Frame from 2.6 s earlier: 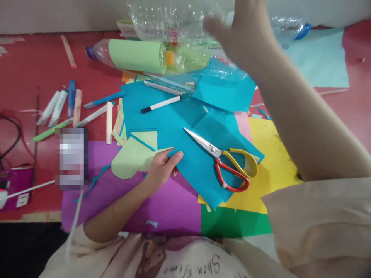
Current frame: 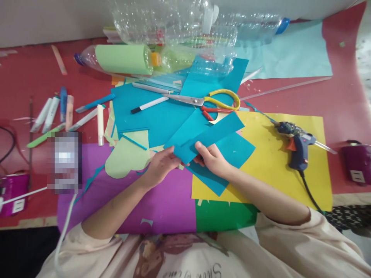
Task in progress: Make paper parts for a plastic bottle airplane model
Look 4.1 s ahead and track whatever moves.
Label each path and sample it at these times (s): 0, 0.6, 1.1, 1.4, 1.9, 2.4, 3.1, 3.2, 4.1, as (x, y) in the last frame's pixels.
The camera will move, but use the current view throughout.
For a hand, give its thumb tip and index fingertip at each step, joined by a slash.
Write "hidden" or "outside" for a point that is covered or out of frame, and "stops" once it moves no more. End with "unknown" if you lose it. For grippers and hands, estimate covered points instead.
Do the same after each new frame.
blue paper strip: (209, 137) (202, 149) (202, 148) (200, 150) (199, 148) (197, 144) (197, 147) stops
left hand: (183, 158)/(182, 163) (183, 152)/(180, 146) (183, 145)/(180, 139) (183, 145)/(179, 141) (184, 147)/(181, 142) (184, 145)/(179, 140) (183, 146)/(180, 141) (184, 146)/(180, 142) (184, 148)/(183, 143)
right hand: (194, 142)/(199, 165) (195, 143)/(196, 164) (195, 140)/(196, 155) (187, 148)/(194, 154) (189, 144)/(191, 161) (195, 142)/(192, 156) (188, 145)/(193, 155) stops

